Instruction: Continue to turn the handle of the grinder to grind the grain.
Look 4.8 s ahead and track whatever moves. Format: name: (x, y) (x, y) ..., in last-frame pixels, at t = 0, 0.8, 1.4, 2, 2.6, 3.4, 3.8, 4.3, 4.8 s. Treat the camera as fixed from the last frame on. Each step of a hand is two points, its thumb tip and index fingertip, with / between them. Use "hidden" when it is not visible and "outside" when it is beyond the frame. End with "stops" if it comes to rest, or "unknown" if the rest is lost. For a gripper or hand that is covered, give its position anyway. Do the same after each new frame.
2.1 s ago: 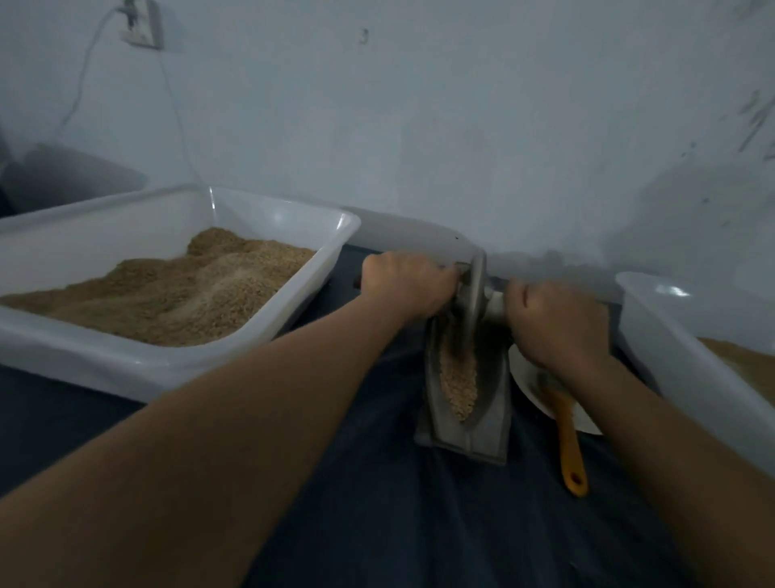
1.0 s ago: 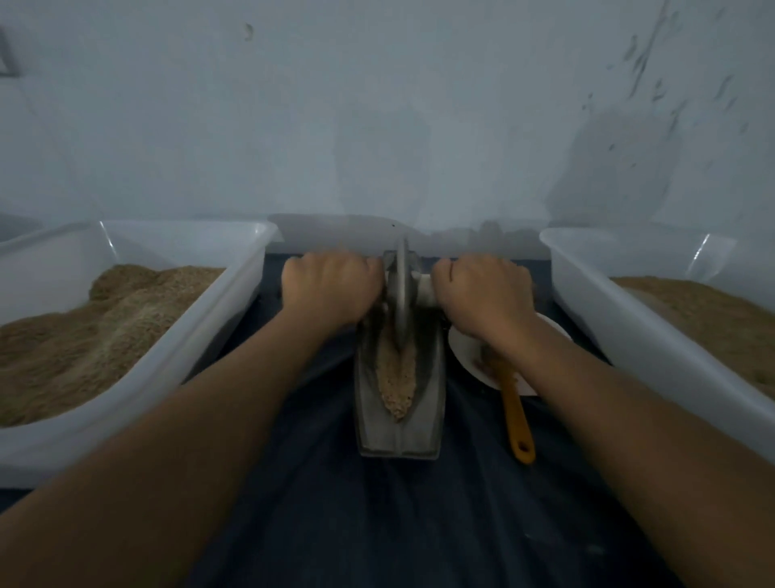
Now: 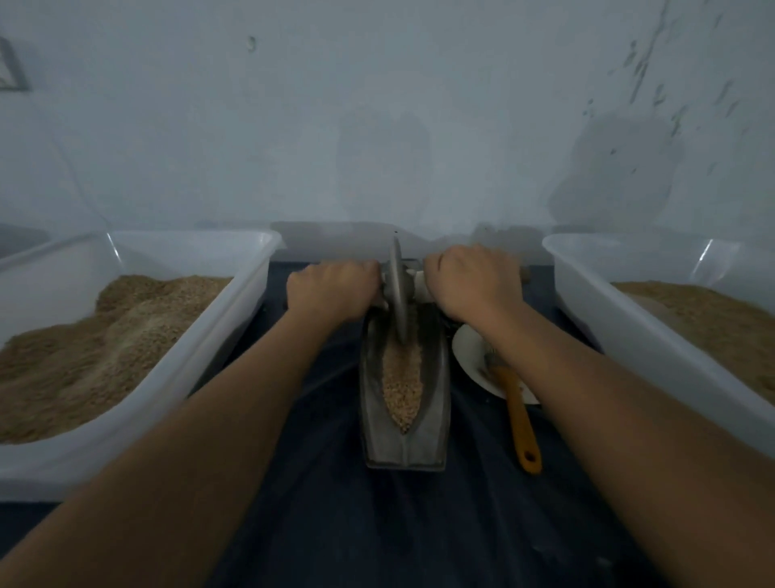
metal grinding wheel with handles: (398, 286) (397, 300) (412, 283) (403, 286) (416, 332) (402, 320) (405, 299) (406, 286) (399, 336)
left hand: (366, 275)/(358, 286) (362, 287)/(352, 299) (373, 259)/(368, 272) (370, 266)/(358, 277) (380, 289)/(373, 278) (360, 294)/(356, 311) (372, 272)/(362, 291) (371, 262)/(362, 273) (366, 315)/(353, 328)
right hand: (448, 257)/(447, 279) (445, 268)/(455, 289) (456, 271)/(461, 279) (451, 270)/(454, 276) (464, 314)/(472, 339) (453, 288)/(465, 321) (455, 284)/(456, 287) (449, 273)/(458, 279) (450, 310)/(449, 310)

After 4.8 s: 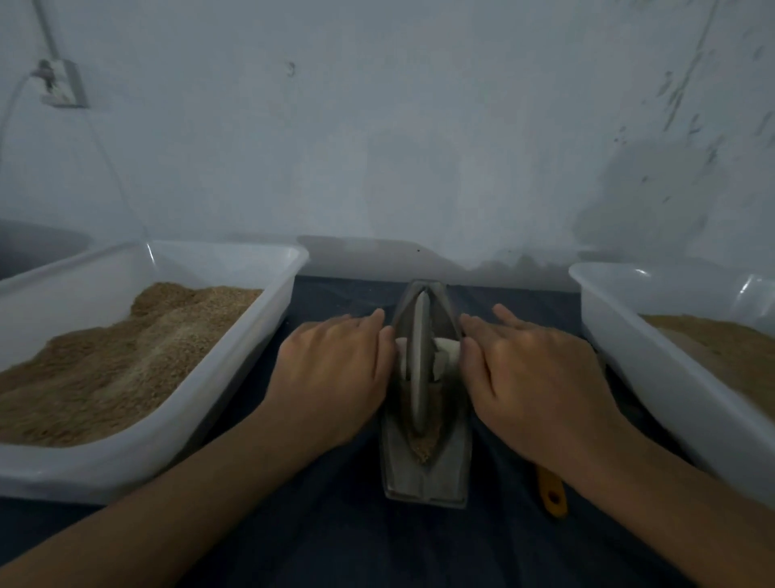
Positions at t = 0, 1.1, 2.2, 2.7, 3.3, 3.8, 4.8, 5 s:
metal grinding wheel with handles: (420, 359) (429, 297) (420, 345) (422, 300) (431, 317) (415, 350) (418, 338) (432, 301)
left hand: (389, 337)/(374, 347) (397, 269)/(390, 257) (387, 330)/(379, 336) (395, 284)/(388, 289) (393, 289)/(382, 305) (380, 337)/(375, 333) (384, 321)/(375, 329) (398, 280)/(387, 301)
right hand: (474, 337)/(471, 335) (471, 280)/(475, 300) (473, 316)/(470, 304) (466, 285)/(470, 305) (471, 292)/(471, 319) (466, 319)/(467, 299) (466, 312)/(476, 295) (468, 280)/(479, 306)

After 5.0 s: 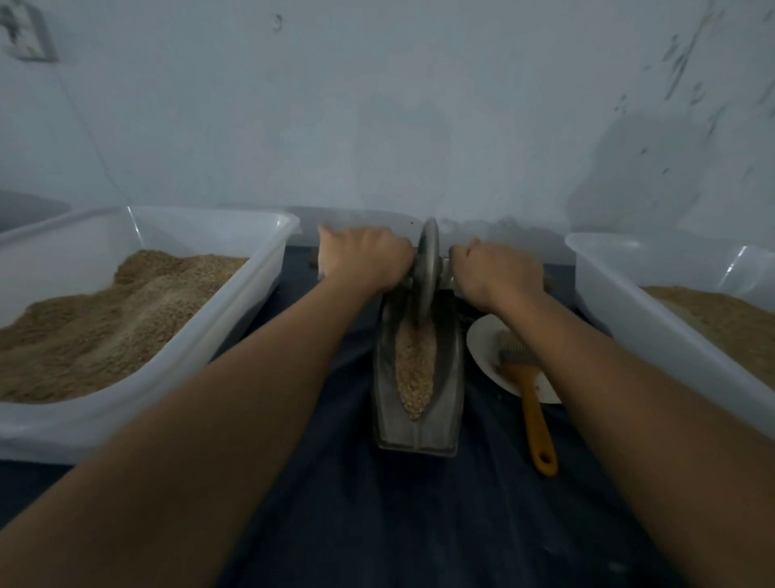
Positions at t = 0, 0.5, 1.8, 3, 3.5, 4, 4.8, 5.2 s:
metal grinding wheel with handles: (427, 269) (427, 323) (433, 274) (420, 304) (420, 267) (420, 323) (416, 312) (424, 279)
left hand: (393, 247)/(381, 269) (381, 292)/(377, 293) (404, 249)/(388, 267) (384, 282)/(370, 295) (388, 251)/(379, 264) (381, 286)/(371, 303) (381, 283)/(385, 281) (390, 256)/(380, 273)
right hand: (464, 248)/(475, 275) (480, 305)/(480, 281) (472, 271)/(480, 281) (475, 273)/(492, 322) (465, 239)/(477, 269) (482, 296)/(478, 320) (474, 279)/(473, 297) (470, 254)/(480, 287)

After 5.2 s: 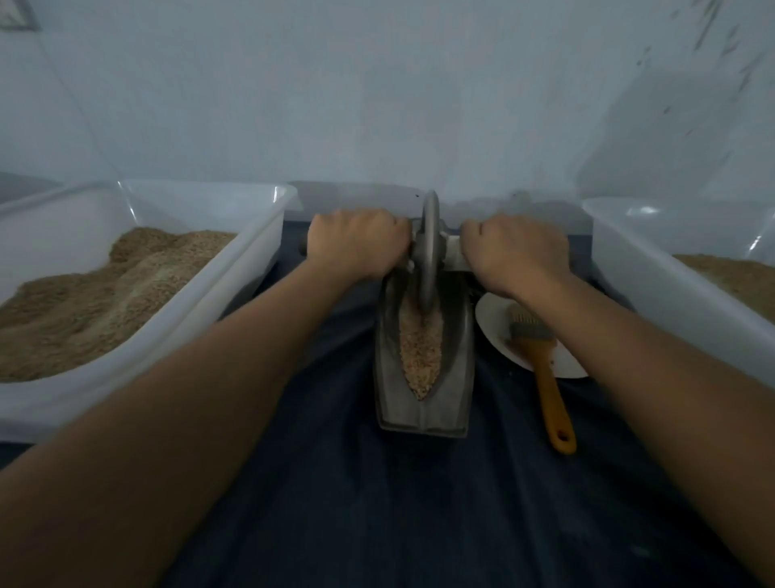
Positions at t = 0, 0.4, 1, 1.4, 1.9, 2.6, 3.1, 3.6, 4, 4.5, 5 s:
metal grinding wheel with handles: (430, 250) (423, 263) (432, 239) (428, 285) (420, 237) (423, 281) (419, 249) (415, 287) (428, 242) (431, 294) (417, 244)
left hand: (393, 226)/(383, 245) (387, 245)/(374, 256) (396, 213)/(384, 227) (390, 251)/(387, 257) (387, 222)/(382, 237) (380, 249)/(379, 255) (383, 231)/(378, 247) (367, 257)/(360, 288) (393, 219)/(381, 234) (382, 255)/(391, 254) (385, 229)/(378, 241)
right hand: (479, 222)/(490, 258) (473, 226)/(490, 274) (482, 218)/(486, 237) (491, 256)/(482, 253) (478, 207)/(492, 235) (482, 249)/(486, 267) (469, 211)/(483, 253) (475, 248)/(475, 256) (481, 207)/(489, 250) (493, 269)/(482, 246) (473, 202)/(489, 247)

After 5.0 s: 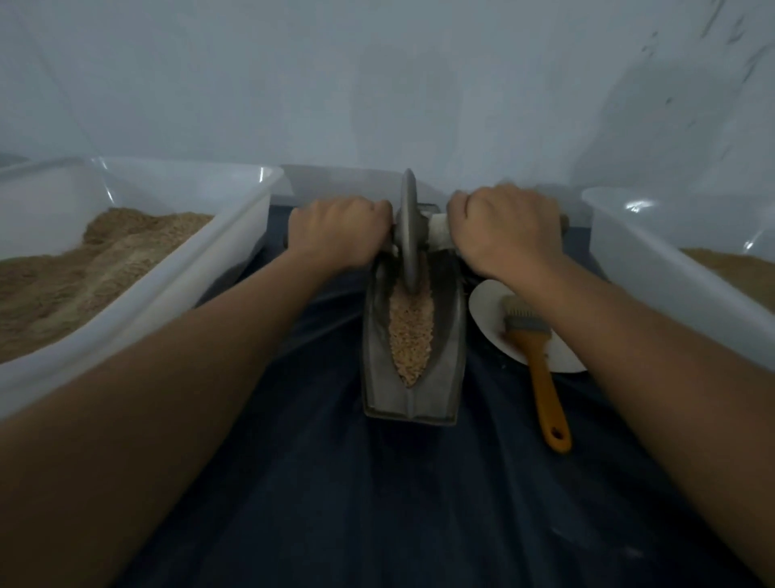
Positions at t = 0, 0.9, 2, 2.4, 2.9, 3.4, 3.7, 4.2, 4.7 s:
metal grinding wheel with handles: (409, 230) (408, 233) (420, 274) (413, 266) (411, 265) (419, 237) (414, 258) (419, 236) (410, 274)
left hand: (375, 214)/(368, 227) (373, 217)/(366, 232) (374, 237)/(379, 217) (371, 229)/(380, 223) (368, 230)/(368, 231) (386, 205)/(374, 225) (374, 229)/(362, 247) (381, 203)/(365, 212) (368, 233)/(381, 216)
right hand: (469, 188)/(484, 235) (464, 194)/(479, 233) (484, 240)/(482, 229) (479, 232)/(479, 258) (478, 230)/(482, 236) (473, 207)/(484, 244) (473, 218)/(487, 271) (464, 195)/(482, 247) (471, 236)/(507, 296)

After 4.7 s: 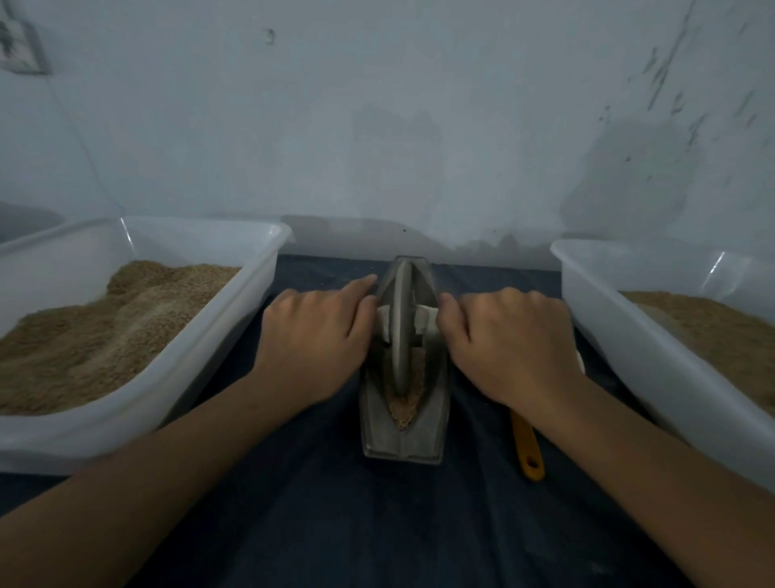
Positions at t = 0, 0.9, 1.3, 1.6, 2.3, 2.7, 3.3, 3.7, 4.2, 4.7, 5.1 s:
metal grinding wheel with handles: (402, 324) (410, 325) (416, 288) (412, 325) (412, 321) (410, 284) (415, 329) (404, 283) (400, 323) (405, 296) (406, 311)
left hand: (366, 291)/(377, 274) (370, 292)/(372, 267) (389, 248)/(381, 229) (370, 294)/(374, 261) (369, 291)/(371, 252) (382, 256)/(371, 251) (372, 304)/(380, 254) (376, 254)/(381, 257) (363, 301)/(371, 269) (375, 273)/(370, 277) (374, 274)/(381, 264)
right hand: (453, 292)/(486, 342) (457, 293)/(456, 271) (456, 258)/(465, 279) (459, 301)/(461, 263) (470, 295)/(472, 239) (451, 251)/(462, 219) (478, 313)/(481, 264) (446, 245)/(459, 268) (459, 299)/(461, 255) (452, 260)/(465, 288) (461, 284)/(467, 295)

